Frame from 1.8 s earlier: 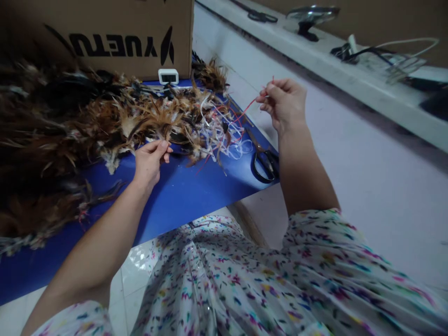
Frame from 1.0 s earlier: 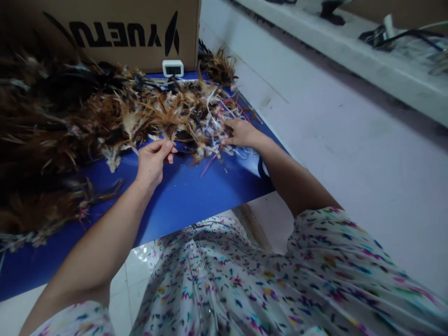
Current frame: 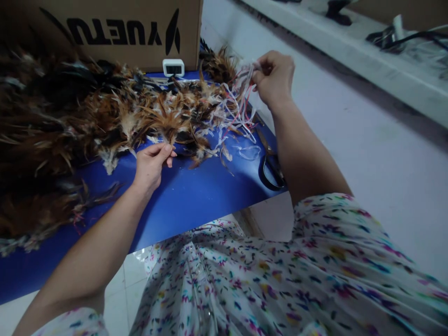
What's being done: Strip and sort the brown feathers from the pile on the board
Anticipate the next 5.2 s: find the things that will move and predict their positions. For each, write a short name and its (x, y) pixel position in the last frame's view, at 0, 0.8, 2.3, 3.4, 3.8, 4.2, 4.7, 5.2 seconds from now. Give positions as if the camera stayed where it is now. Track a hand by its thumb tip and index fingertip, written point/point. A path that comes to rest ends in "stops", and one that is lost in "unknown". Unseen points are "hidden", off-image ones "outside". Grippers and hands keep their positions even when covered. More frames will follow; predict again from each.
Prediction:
small bunch of brown feathers: (168, 128) (170, 128) (170, 128) (171, 128) (174, 130) stops
tangle of white and red strings: (237, 105) (227, 121) (229, 131) (233, 128) (231, 132) (230, 133) (230, 133) (234, 120)
left hand: (175, 144)/(173, 149) (177, 144)/(173, 149) (176, 142)/(173, 148) (177, 144)/(174, 149) (180, 148)/(177, 152) (181, 149)/(178, 154) stops
right hand: (255, 77)/(250, 72) (231, 150)/(226, 151) (242, 133)/(242, 130) (250, 114)/(259, 115) (239, 150)/(242, 146) (248, 117)/(243, 116) (238, 109)/(236, 113) (241, 94)/(244, 96)

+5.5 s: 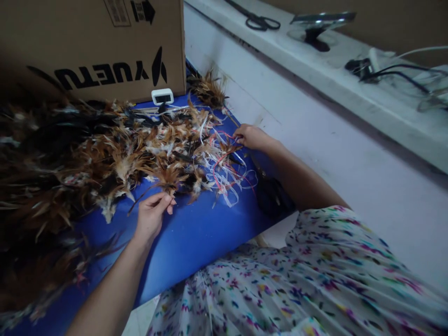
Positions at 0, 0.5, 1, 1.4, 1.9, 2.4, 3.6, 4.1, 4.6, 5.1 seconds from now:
short white tie string: hidden hidden hidden hidden (221, 116) (228, 116) (176, 189) (176, 189) stops
right hand: (240, 140)/(233, 139) (241, 137)/(238, 139) (229, 143)/(225, 146) (226, 122)/(222, 120) (221, 118)/(220, 121) (232, 120)/(235, 116) (178, 188)/(178, 190) (179, 187)/(178, 189) (180, 192)/(184, 191) (175, 196)/(178, 196)

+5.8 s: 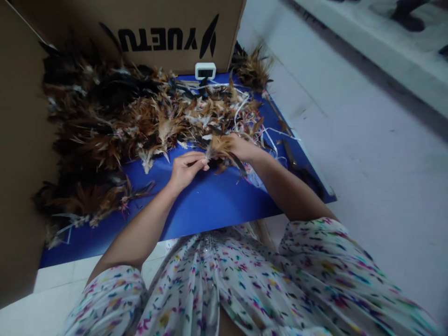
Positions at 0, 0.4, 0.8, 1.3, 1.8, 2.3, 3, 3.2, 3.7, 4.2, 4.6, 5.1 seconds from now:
small bunch of brown feathers: (220, 150) (206, 140) (210, 142) (209, 143) (221, 160) (207, 143) (207, 143) (207, 143) (207, 144) stops
left hand: (209, 159)/(209, 167) (205, 155)/(203, 157) (203, 157)/(203, 164) (204, 155)/(203, 160) (211, 163)/(210, 170) (203, 155)/(201, 156) (209, 158)/(205, 160) (208, 156)/(206, 161) (210, 159)/(202, 159) (205, 163)/(203, 161) stops
right hand: (211, 156)/(218, 157) (209, 161)/(208, 161) (210, 162)/(206, 165) (210, 162)/(208, 165) (208, 152)/(209, 154) (204, 153)/(209, 153) (203, 154)/(207, 154) (206, 154)/(208, 154) stops

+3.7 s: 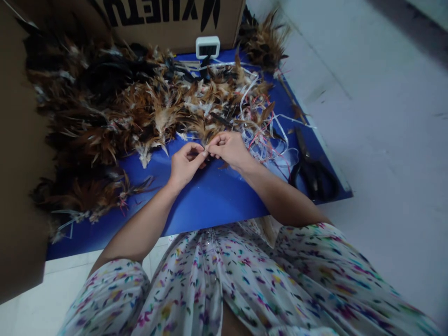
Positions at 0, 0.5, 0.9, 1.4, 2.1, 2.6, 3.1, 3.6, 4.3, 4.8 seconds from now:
right hand: (208, 149)/(210, 148) (206, 151)/(210, 151) (205, 149)/(210, 149) (206, 148)/(211, 149) (203, 145)/(208, 146) (203, 148)/(209, 149) (201, 145)/(209, 147) (199, 146)/(208, 148) (202, 151)/(209, 149) (207, 146)/(212, 148)

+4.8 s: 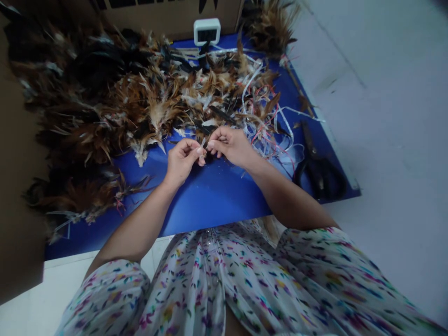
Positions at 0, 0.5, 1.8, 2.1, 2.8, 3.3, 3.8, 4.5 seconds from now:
left hand: (206, 147)/(199, 149) (207, 149)/(199, 149) (210, 150)/(199, 150) (212, 153)/(199, 150) (212, 154)/(205, 154) (208, 151)/(204, 153) (211, 153)/(206, 155) (212, 154)/(205, 154)
right hand: (205, 144)/(211, 145) (209, 136)/(212, 143) (213, 148)/(208, 152) (212, 149)/(206, 153) (208, 151)/(207, 159) (207, 151)/(207, 156) (208, 147)/(199, 148) (208, 149)/(206, 153)

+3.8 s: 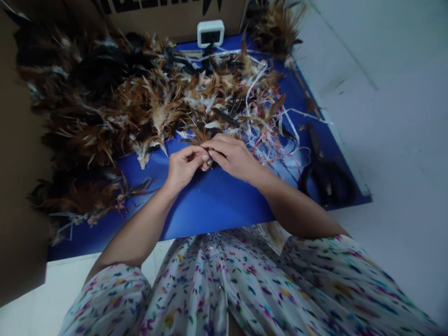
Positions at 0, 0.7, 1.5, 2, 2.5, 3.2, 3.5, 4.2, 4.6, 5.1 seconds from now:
small bunch of brown feathers: (203, 139) (205, 141) (205, 143) (205, 143) (206, 150) (206, 155) (207, 155) (208, 158) stops
left hand: (213, 156)/(208, 158) (214, 157)/(207, 157) (211, 157)/(200, 157) (211, 156)/(202, 155) (202, 154)/(202, 155) (203, 151)/(200, 151) stops
right hand: (210, 150)/(201, 151) (210, 152)/(209, 156) (209, 155)/(209, 161) (212, 155)/(209, 153) (211, 153)/(208, 154) (203, 152)/(204, 153) (204, 153)/(204, 155) (203, 154)/(209, 156) (203, 154)/(208, 157) (207, 156)/(208, 160)

